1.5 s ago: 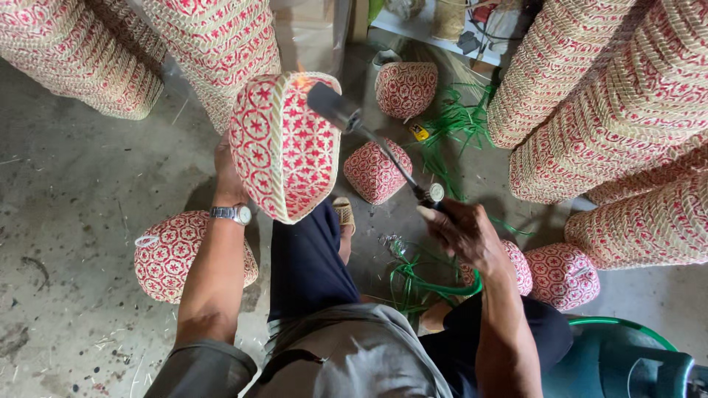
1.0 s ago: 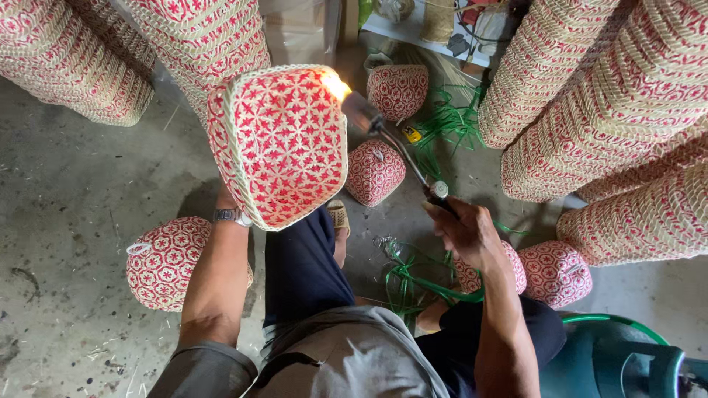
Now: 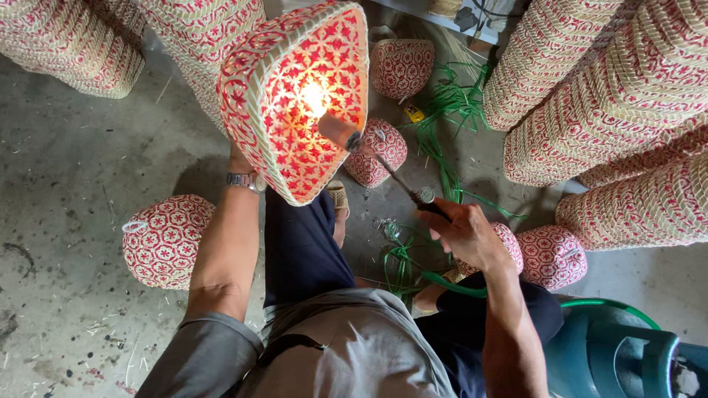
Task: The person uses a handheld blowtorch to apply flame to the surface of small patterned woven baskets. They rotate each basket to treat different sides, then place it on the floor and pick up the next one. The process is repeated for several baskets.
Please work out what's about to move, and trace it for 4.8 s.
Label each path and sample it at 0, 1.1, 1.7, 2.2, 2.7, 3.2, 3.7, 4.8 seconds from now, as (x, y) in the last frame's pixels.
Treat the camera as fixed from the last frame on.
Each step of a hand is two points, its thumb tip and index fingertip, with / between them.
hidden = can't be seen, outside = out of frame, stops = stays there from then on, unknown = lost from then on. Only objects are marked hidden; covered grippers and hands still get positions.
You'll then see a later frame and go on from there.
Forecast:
handheld gas blowtorch: (393, 174) (450, 105) (388, 68) (432, 99) (357, 151) (281, 131) (300, 122) (288, 129)
red-patterned woven basket: (294, 102) (185, 68) (237, 101) (341, 188) (310, 205) (254, 172) (270, 172) (260, 179)
left hand: (257, 93)/(269, 89) (128, 85)/(140, 93) (169, 94)/(170, 90) (296, 160)/(303, 162) outside (20, 177)/(15, 169) (67, 211)/(35, 203) (61, 205)/(42, 196)
right hand: (422, 219)/(423, 224) (445, 177)/(448, 189) (356, 143)/(362, 148) (381, 164)/(384, 180) (332, 181)/(340, 192) (266, 149)/(274, 150) (283, 146)/(293, 150) (275, 157)/(280, 154)

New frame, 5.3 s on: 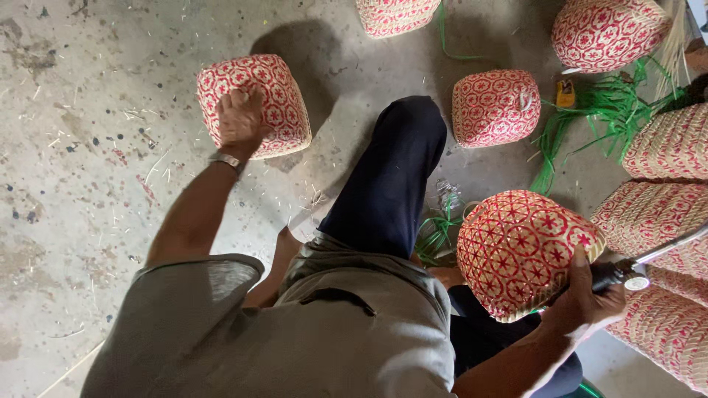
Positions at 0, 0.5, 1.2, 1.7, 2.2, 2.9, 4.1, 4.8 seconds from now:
handheld gas blowtorch: (655, 253) (688, 260) outside (699, 387) (648, 340) (635, 311) outside (684, 354)
red-patterned woven basket: (525, 254) (527, 271) (598, 297) (338, 108) (233, 116) (228, 108) (197, 87) (197, 87)
red-patterned woven basket: (509, 267) (509, 267) (509, 267) (509, 267) (509, 267) (509, 267) (509, 267) (571, 332)
left hand: (274, 135)/(257, 84) (391, 136)/(387, 106) (543, 234)/(539, 235) (307, 87)/(289, 71) (238, 113)/(216, 86) (235, 113)/(207, 67) (528, 250)/(549, 236) (551, 337)/(559, 330)
right hand: (580, 254)/(582, 264) (583, 270)/(587, 285) (657, 359)/(658, 360) (654, 362)/(640, 356) (599, 324)/(601, 319) (579, 298)/(581, 297) (665, 385)/(652, 383) (629, 370)/(626, 370)

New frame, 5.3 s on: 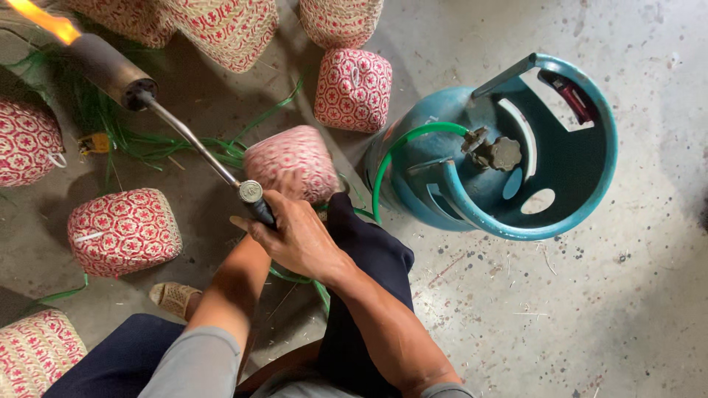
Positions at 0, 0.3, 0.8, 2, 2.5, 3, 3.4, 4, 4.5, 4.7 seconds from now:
handheld gas blowtorch: (199, 147) (187, 186) (148, 304) outside outside outside outside outside outside outside
red-patterned woven basket: (290, 166) (230, 193) (70, 317) outside outside outside outside outside outside outside
left hand: (312, 186)/(302, 164) (211, 220)/(179, 208) outside outside outside outside outside outside outside outside
right hand: (246, 223)/(263, 211) (240, 261)/(260, 251) (193, 342)/(220, 337) outside outside outside outside outside outside outside

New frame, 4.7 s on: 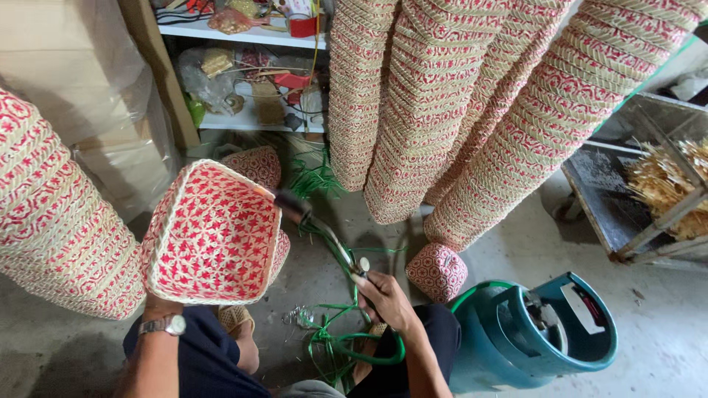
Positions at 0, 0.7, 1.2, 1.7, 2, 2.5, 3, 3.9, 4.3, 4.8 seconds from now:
handheld gas blowtorch: (335, 240) (355, 218) (353, 227) (319, 261) (294, 270) (314, 249) (334, 238) (335, 264) (318, 261) (293, 237)
red-patterned woven basket: (212, 233) (279, 274) (302, 290) (280, 248) (286, 250) (276, 251) (260, 249) (231, 234) (222, 230) (239, 237)
left hand: (171, 236)/(193, 218) (240, 276)/(270, 263) (259, 308)/(268, 296) (258, 278)/(261, 273) (266, 280)/(262, 268) (259, 277)/(244, 262) (235, 277)/(216, 246) (215, 271)/(196, 244) (214, 272)/(193, 248) (234, 278)/(219, 260)
right hand: (358, 278)/(363, 296) (338, 267)/(339, 270) (351, 270)/(362, 273) (341, 289)/(349, 291) (318, 298)/(326, 300) (332, 287)/(336, 286) (353, 271)/(360, 279) (352, 299)/(360, 303) (334, 296)/(338, 300) (306, 278)/(314, 283)

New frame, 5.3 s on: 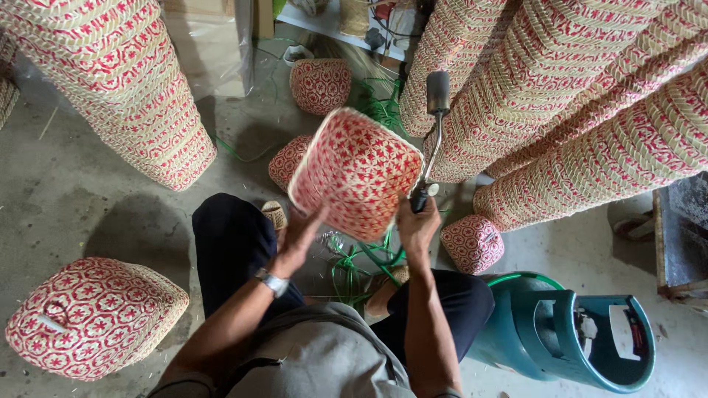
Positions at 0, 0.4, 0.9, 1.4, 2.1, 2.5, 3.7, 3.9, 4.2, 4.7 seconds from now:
handheld gas blowtorch: (434, 149) (412, 164) (368, 202) (356, 195) (348, 200) (342, 207) (376, 205) (381, 201) (375, 197) (368, 192)
red-patterned woven basket: (355, 174) (350, 220) (339, 186) (333, 176) (316, 159) (304, 146) (299, 148) (303, 156) (315, 166) (333, 178)
left hand: (324, 209)/(301, 190) (315, 218)/(314, 205) (311, 209)/(305, 197) (311, 199)/(303, 190) (303, 190)/(286, 171) (290, 180)/(275, 164) (290, 186)/(270, 173) (292, 190)/(278, 178) (295, 194)/(292, 181) (307, 196)/(306, 191)
right hand: (402, 193)/(407, 201) (400, 210)/(409, 214) (372, 234)/(377, 239) (366, 231)/(375, 233) (356, 230)/(366, 233) (355, 236)/(362, 235) (383, 243)/(389, 235) (385, 240)/(391, 233) (378, 235)/(386, 231) (373, 231)/(378, 223)

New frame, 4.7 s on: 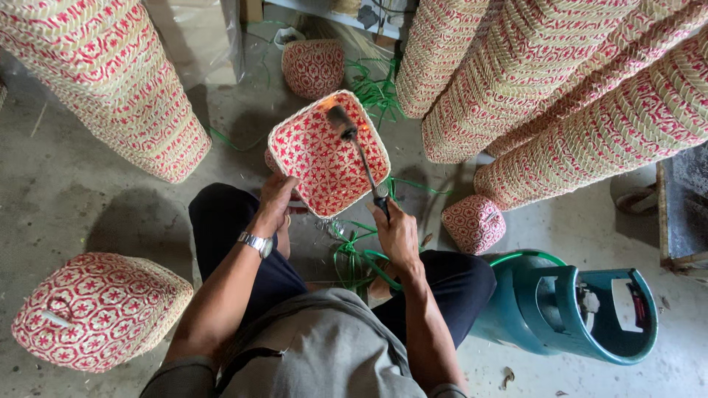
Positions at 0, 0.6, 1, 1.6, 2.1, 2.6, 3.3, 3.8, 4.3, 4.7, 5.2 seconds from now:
handheld gas blowtorch: (366, 166) (406, 180) (407, 173) (398, 192) (355, 163) (438, 148) (402, 156) (373, 192) (404, 203) (415, 196) (419, 167)
red-patterned woven basket: (329, 154) (314, 147) (301, 135) (292, 121) (325, 145) (351, 155) (348, 222) (334, 187) (319, 158) (302, 137) (355, 198)
left hand: (302, 173)/(302, 169) (282, 152)/(278, 151) (257, 136)/(254, 143) (254, 135)/(253, 139) (287, 153)/(286, 154) (329, 188)/(319, 169) (343, 187)/(346, 155) (306, 164)/(303, 158) (283, 155)/(281, 151) (279, 161)/(281, 152) (325, 205)/(327, 200)
right hand: (373, 206)/(377, 199) (412, 219)/(412, 229) (416, 213)/(415, 230) (406, 227)/(406, 246) (381, 208)/(378, 215) (396, 191)/(403, 199) (388, 211)/(403, 211) (393, 233)/(397, 223) (416, 241)/(422, 240) (424, 235)/(427, 250) (397, 212)/(412, 222)

